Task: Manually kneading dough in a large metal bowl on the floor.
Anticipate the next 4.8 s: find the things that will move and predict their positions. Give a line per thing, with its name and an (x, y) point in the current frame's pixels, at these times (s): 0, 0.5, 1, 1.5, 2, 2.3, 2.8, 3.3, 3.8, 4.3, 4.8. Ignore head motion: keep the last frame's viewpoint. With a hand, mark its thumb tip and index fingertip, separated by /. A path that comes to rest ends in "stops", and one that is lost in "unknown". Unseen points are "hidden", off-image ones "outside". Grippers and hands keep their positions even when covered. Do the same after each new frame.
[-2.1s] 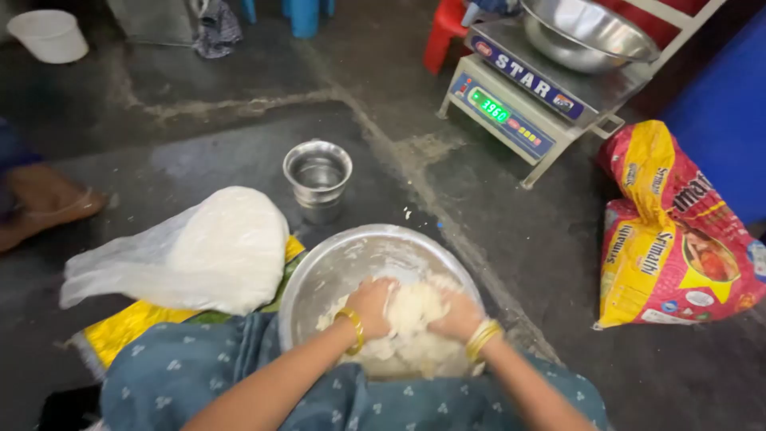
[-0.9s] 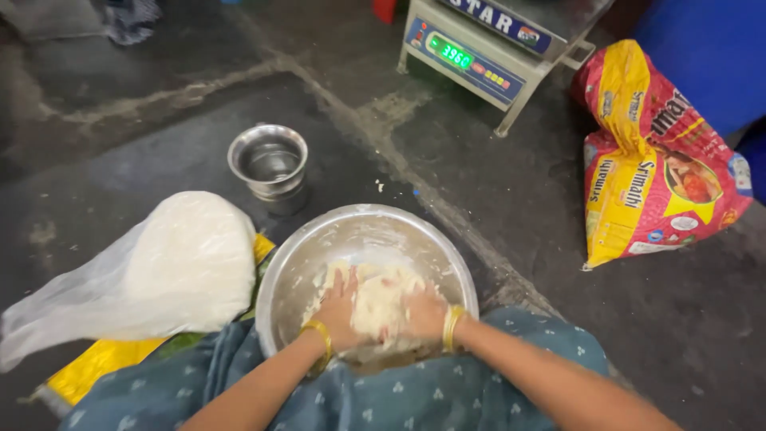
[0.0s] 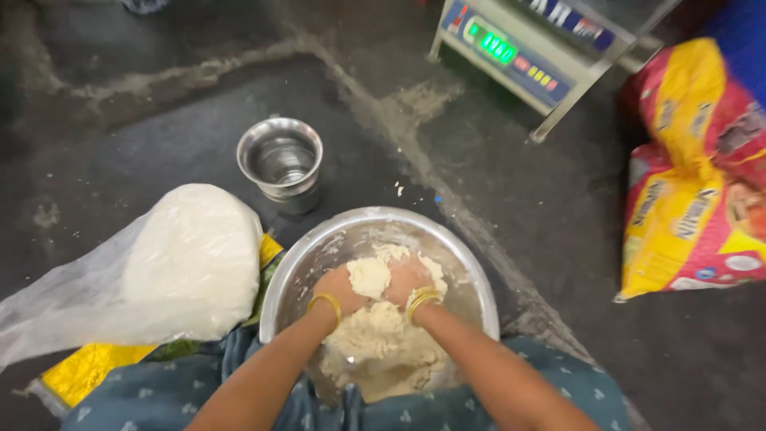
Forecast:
lump of pale dough: (381, 316) (365, 338) (358, 332) (356, 306) (377, 343) stops
left hand: (369, 294)/(357, 275) (362, 334)/(352, 277) (342, 344)/(331, 282) (358, 279)/(332, 245) (355, 249)/(377, 261) (366, 254)/(371, 264) (378, 257)/(381, 259) (346, 254)/(395, 264) (380, 281)/(389, 285) (364, 269)/(367, 278) (362, 265)/(380, 259)
right hand: (373, 286)/(372, 256) (379, 330)/(359, 298) (373, 264)/(358, 253) (389, 273)/(381, 267) (370, 246)/(366, 255) (366, 242)/(367, 264) (404, 251)/(397, 233) (389, 235)/(388, 239) (365, 293)/(365, 275) (361, 301)/(357, 278) (402, 235)/(368, 233)

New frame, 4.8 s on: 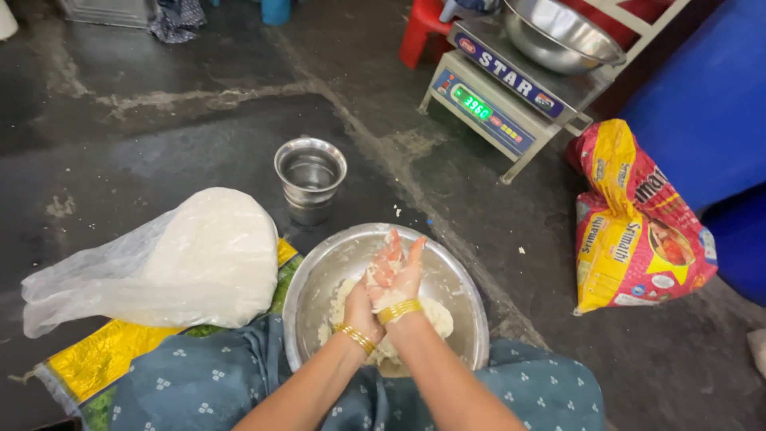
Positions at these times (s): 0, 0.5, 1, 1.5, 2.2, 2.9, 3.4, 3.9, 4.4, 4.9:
left hand: (376, 268)/(392, 264) (361, 274)/(397, 276) (389, 284)/(390, 275) (360, 272)/(373, 286) (366, 277)/(373, 274) (399, 287)/(400, 291) (395, 298)/(396, 271) (378, 277)/(392, 272) (365, 267)/(391, 271) (363, 267)/(387, 261)
right hand: (423, 237)/(393, 234) (377, 250)/(374, 235) (376, 281)/(379, 238) (384, 321)/(371, 267) (372, 311)/(355, 272) (420, 244)/(395, 239) (420, 271)/(410, 266) (427, 256)/(394, 250) (371, 267)/(357, 257) (372, 246)/(368, 248)

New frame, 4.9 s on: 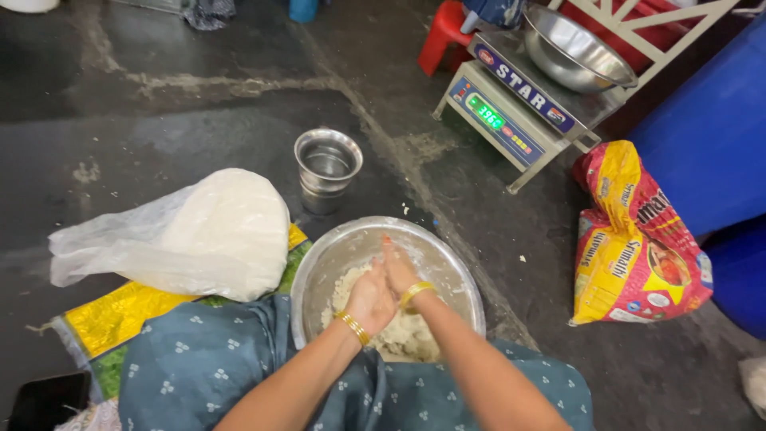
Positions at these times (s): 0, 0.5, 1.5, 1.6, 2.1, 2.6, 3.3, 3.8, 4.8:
lump of pale dough: (395, 326) (395, 326) (395, 326) (395, 326) (395, 326) (395, 326) (395, 326) (424, 338) (416, 307)
left hand: (377, 256)/(400, 252) (391, 283)/(394, 238) (413, 281)/(405, 256) (401, 274)/(401, 263) (363, 244)/(372, 237) (347, 265)/(382, 274) (394, 277)/(388, 266) (396, 314)/(372, 287) (390, 313)/(373, 305)
right hand: (387, 237)/(381, 240) (396, 276)/(386, 270) (448, 252)/(411, 228) (436, 253)/(409, 232) (457, 245)/(426, 221) (362, 231)/(357, 217) (376, 276)/(407, 227) (435, 309)/(431, 301) (402, 291)/(406, 264)

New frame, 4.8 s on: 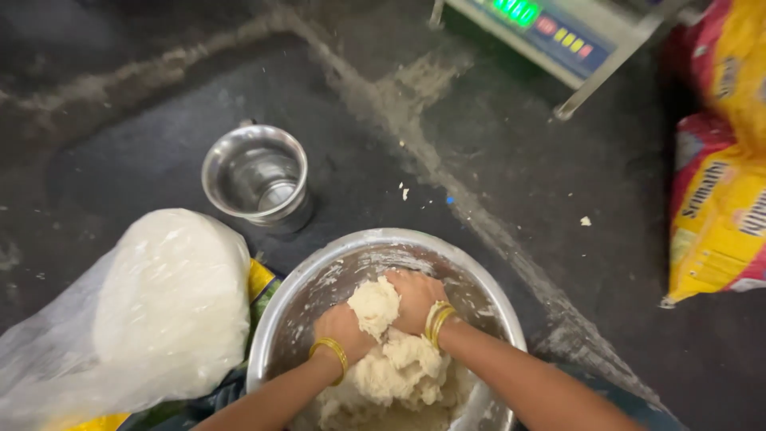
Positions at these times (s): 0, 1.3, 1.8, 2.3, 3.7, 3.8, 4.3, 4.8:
lump of pale dough: (390, 352) (388, 373) (389, 362) (405, 334) (400, 351) (398, 352) (402, 369) (393, 366)
left hand: (377, 337)/(356, 327) (387, 407)/(388, 330) (395, 330)/(368, 292) (373, 305)/(371, 316) (392, 339)/(380, 283) (394, 325)/(379, 281) (372, 413)/(378, 330) (377, 383)/(348, 294)
right hand: (383, 313)/(385, 273) (416, 390)/(401, 344) (379, 314)/(383, 292) (432, 283)/(437, 263) (397, 319)/(398, 281) (394, 304)/(398, 275) (420, 378)/(394, 313) (412, 422)/(400, 343)

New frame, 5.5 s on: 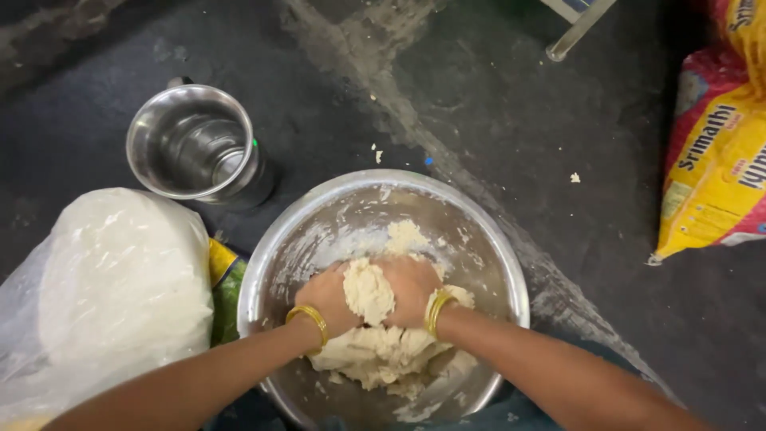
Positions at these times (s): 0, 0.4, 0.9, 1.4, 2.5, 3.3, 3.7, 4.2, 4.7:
lump of pale dough: (381, 328) (379, 338) (386, 352) (375, 340) (369, 346) (372, 329) (383, 307) (379, 310) (381, 326)
left hand: (367, 311)/(360, 273) (367, 310)/(365, 278) (352, 376)/(326, 302) (374, 336)/(360, 273) (358, 357)/(362, 309) (368, 323)/(356, 275) (358, 295)/(315, 287) (324, 280)/(304, 282) (343, 270)/(351, 271)
right hand: (372, 312)/(369, 260) (366, 321)/(374, 289) (417, 362)/(396, 313) (385, 335)/(370, 286) (397, 341)/(376, 312) (370, 300)/(376, 266) (339, 284)/(323, 260) (431, 268)/(442, 244) (380, 266)/(383, 273)

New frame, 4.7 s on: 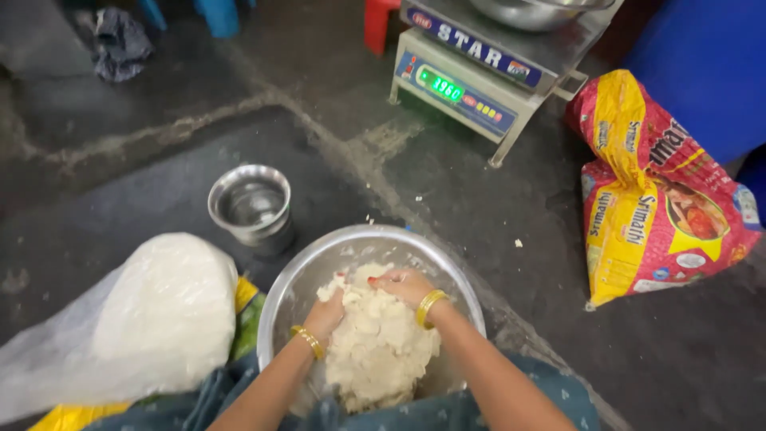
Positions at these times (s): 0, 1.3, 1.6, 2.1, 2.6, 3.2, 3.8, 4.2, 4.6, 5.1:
lump of pale dough: (376, 338) (379, 323) (380, 330) (382, 331) (382, 324) (381, 325) (375, 336) (370, 322) stops
left hand: (345, 288)/(351, 296) (363, 301)/(361, 291) (377, 325)/(373, 283) (381, 332)/(372, 288) (376, 347)/(369, 285) (378, 295)/(368, 274) (348, 325)/(344, 310) (374, 347)/(324, 288) (352, 342)/(356, 302) (366, 300)/(356, 288)
right hand: (376, 276)/(378, 289) (383, 270)/(384, 258) (411, 313)/(391, 275) (390, 295)/(402, 288) (395, 335)/(385, 296) (380, 291)/(385, 258) (409, 328)/(404, 312) (390, 340)/(386, 294) (380, 333)/(369, 309) (365, 302)/(365, 282)

